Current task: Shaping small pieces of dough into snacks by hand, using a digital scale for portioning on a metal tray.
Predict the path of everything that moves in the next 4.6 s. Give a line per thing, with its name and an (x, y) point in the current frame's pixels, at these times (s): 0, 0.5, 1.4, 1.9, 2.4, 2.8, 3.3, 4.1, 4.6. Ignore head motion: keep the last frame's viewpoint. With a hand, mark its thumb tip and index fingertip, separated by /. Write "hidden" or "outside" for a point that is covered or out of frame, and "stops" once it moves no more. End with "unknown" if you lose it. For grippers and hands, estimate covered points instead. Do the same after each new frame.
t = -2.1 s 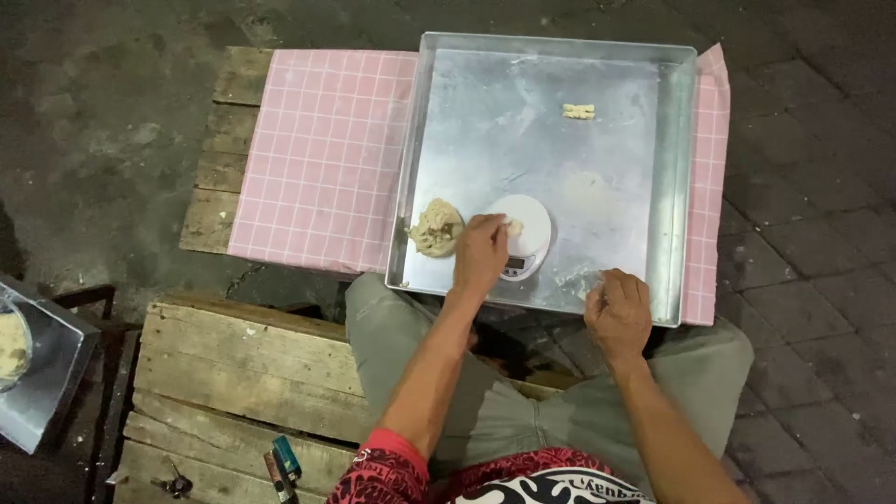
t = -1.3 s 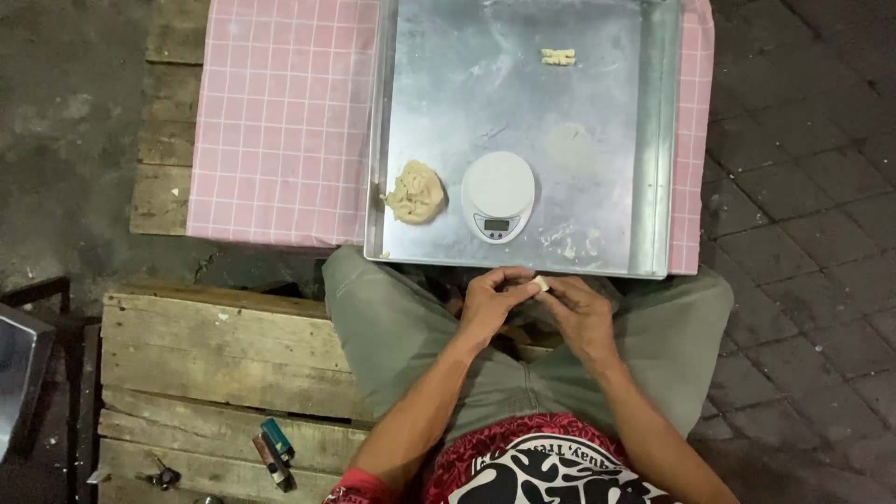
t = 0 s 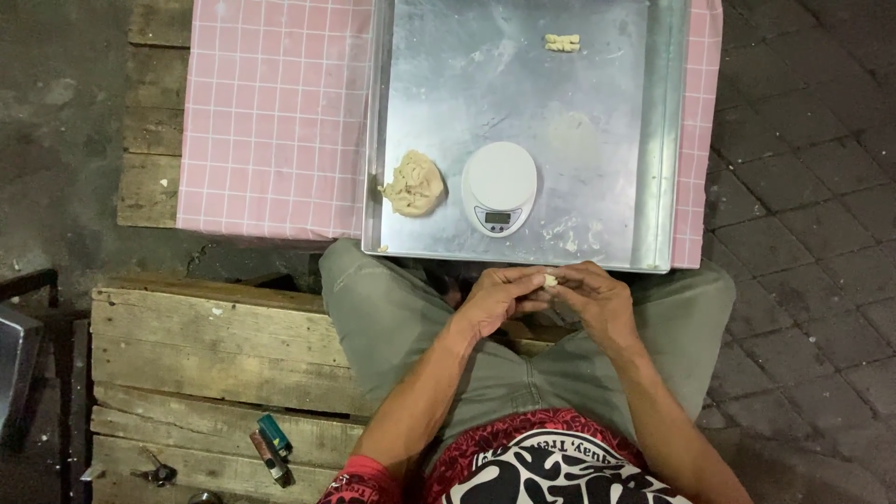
left hand: (545, 278)/(549, 272) (537, 273)/(539, 275) (548, 255)/(576, 254) (544, 241)/(550, 200) (591, 297)/(607, 303) (559, 261)/(572, 249) (612, 208)/(590, 165) (646, 192)/(615, 138) (656, 169)/(631, 113)
right hand: (553, 287)/(555, 268) (552, 286)/(556, 265) (590, 279)/(595, 215) (578, 293)/(571, 228) (617, 278)/(623, 220) (684, 182)/(722, 168) (668, 166)/(712, 163) stops

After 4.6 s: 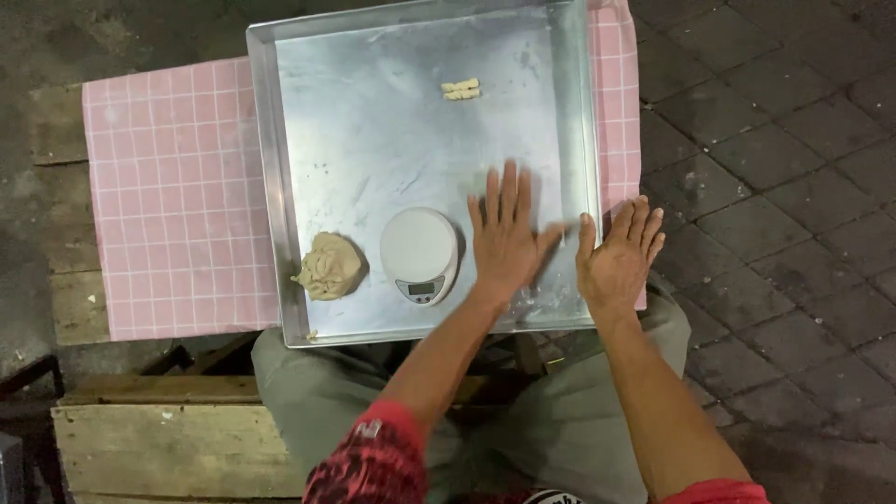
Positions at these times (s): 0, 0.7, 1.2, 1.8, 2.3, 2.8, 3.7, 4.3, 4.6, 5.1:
small piece of dough: hidden hidden hidden hidden (508, 196) (509, 283) (484, 346) (480, 348) (471, 348) (468, 354)
left hand: (567, 222)/(526, 169) (570, 230)/(535, 169) (572, 235)/(536, 176) (566, 180)/(525, 125) (495, 211)/(489, 198) (512, 285)/(512, 279) (465, 353)/(468, 346) (465, 349)/(466, 341) (466, 350)/(466, 341) (469, 357)/(467, 352)
right hand: (585, 217)/(630, 205) (584, 218)/(629, 205) (584, 218)/(628, 205) (584, 221)/(626, 208) (586, 223)/(625, 209) (531, 274)/(518, 284) (493, 348)/(499, 332) (481, 352)/(496, 334) (477, 356)/(483, 345) (465, 366)/(476, 349)

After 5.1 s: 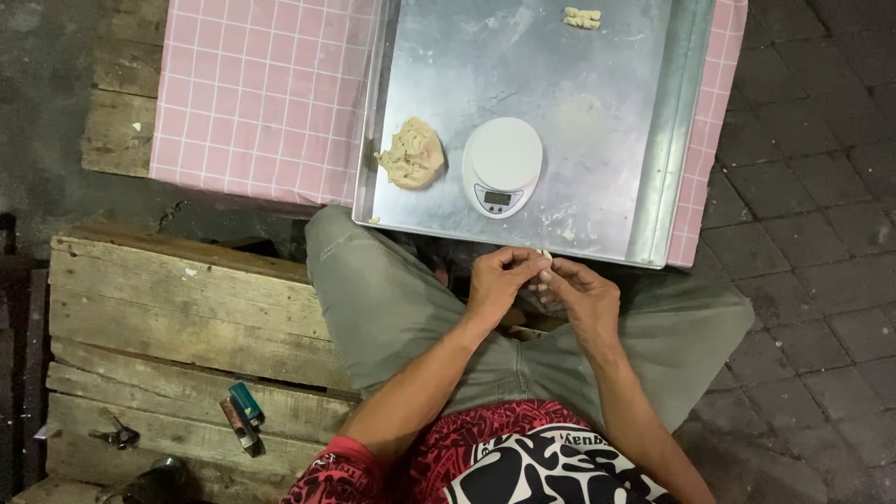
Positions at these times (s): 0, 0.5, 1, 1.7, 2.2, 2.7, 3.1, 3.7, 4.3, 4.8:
left hand: (552, 261)/(545, 258) (542, 257)/(531, 256) (545, 259)/(543, 256) (546, 259)/(538, 252) (544, 256)/(539, 256) (543, 256)/(541, 252) (543, 257)/(535, 243) (545, 255)/(540, 244) (540, 254)/(538, 246) (535, 248)/(537, 243)
right hand: (541, 270)/(549, 261) (551, 269)/(552, 261) (550, 267)/(557, 258) (554, 268)/(557, 257) (552, 266)/(561, 249) (550, 265)/(556, 250) (545, 271)/(555, 250) (546, 270)/(549, 250) (552, 273)/(559, 257) (561, 271)/(564, 255)

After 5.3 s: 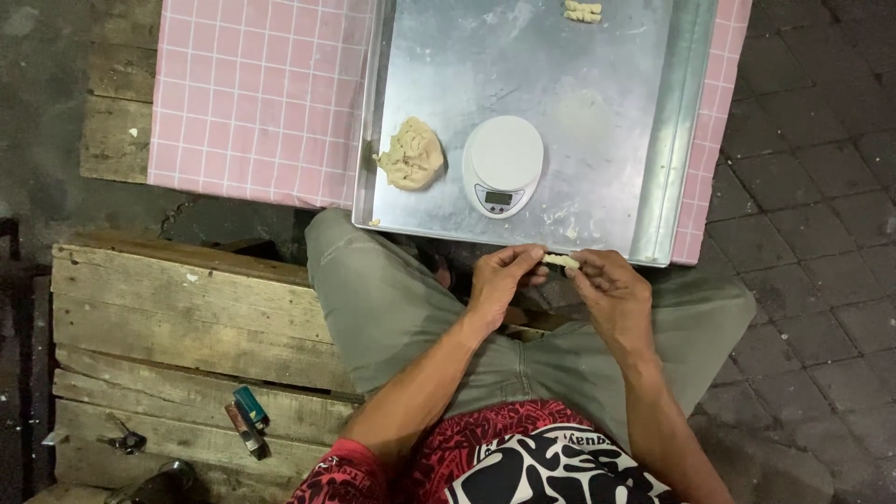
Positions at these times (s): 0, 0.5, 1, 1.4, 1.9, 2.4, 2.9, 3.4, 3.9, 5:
small piece of dough: (560, 260) (562, 263) (554, 169) (584, 32) (587, 29) (580, 27) stops
small piece of dough: hidden hidden hidden hidden hidden hidden hidden hidden (400, 167) (539, 240)
left hand: (539, 251)/(540, 249) (559, 271)/(558, 247) (554, 174)/(552, 159) (574, 47)/(593, 20) (582, 23)/(580, 24) (588, 32)/(588, 9) (391, 174)/(371, 150) (415, 160)/(411, 143) (410, 184)/(388, 143) (534, 247)/(531, 230)
right hand: (572, 268)/(576, 254) (570, 269)/(576, 257) (654, 168)/(717, 159) (662, 166)/(711, 164) (664, 163)/(712, 162) (665, 167)/(713, 165) (662, 167)/(700, 169) (660, 170)/(696, 173) (657, 174)/(692, 174) (548, 250)/(553, 239)

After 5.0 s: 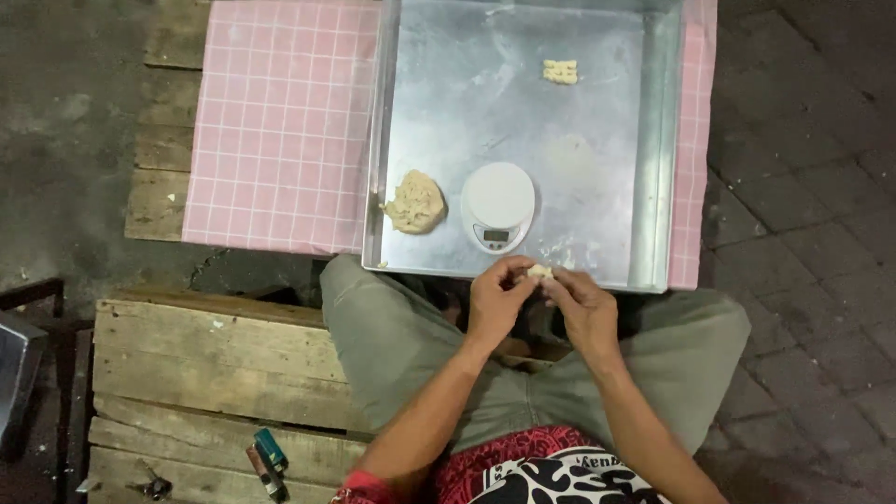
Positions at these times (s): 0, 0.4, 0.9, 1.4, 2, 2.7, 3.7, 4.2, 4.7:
small piece of dough: (539, 273) (547, 295) (543, 297) (549, 291) (546, 286) (546, 282) (536, 288) (522, 247) (508, 205)
left hand: (534, 280)/(531, 264) (541, 288)/(542, 286) (543, 302)/(547, 284) (540, 284)/(547, 290) (532, 279)/(538, 280) (540, 285)/(544, 277) (550, 291)/(549, 283) (525, 240)/(537, 240) (511, 215)/(489, 182)
right hand: (547, 281)/(553, 271) (551, 304)/(561, 278) (549, 308)/(549, 292) (551, 296)/(557, 282) (551, 291)/(560, 279) (545, 293)/(555, 273) (536, 301)/(543, 284) (648, 209)/(695, 201) (651, 211)/(694, 211)

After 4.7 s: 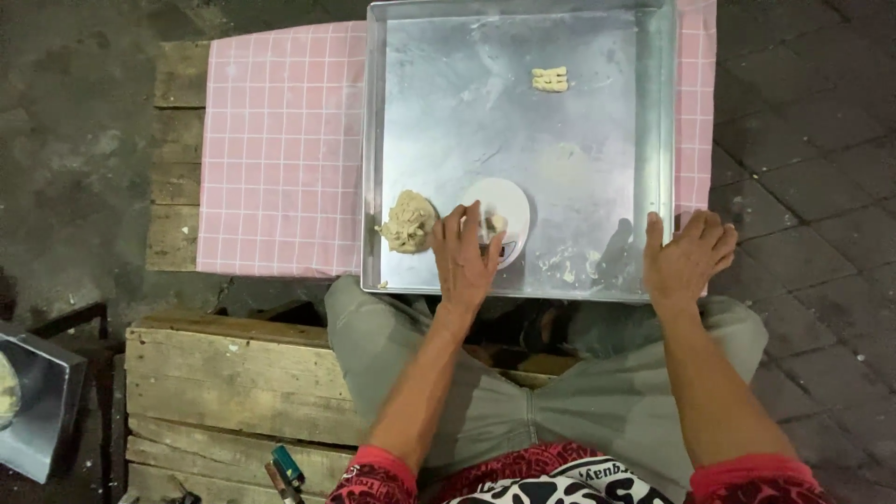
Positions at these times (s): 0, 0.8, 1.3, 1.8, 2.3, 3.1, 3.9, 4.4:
left hand: (501, 232)/(476, 201) (575, 241)/(566, 248) (609, 181)/(577, 144) (600, 168)/(574, 131) (610, 187)/(592, 148) (643, 141)/(616, 88) (646, 182)/(622, 123) (641, 225)/(614, 169)

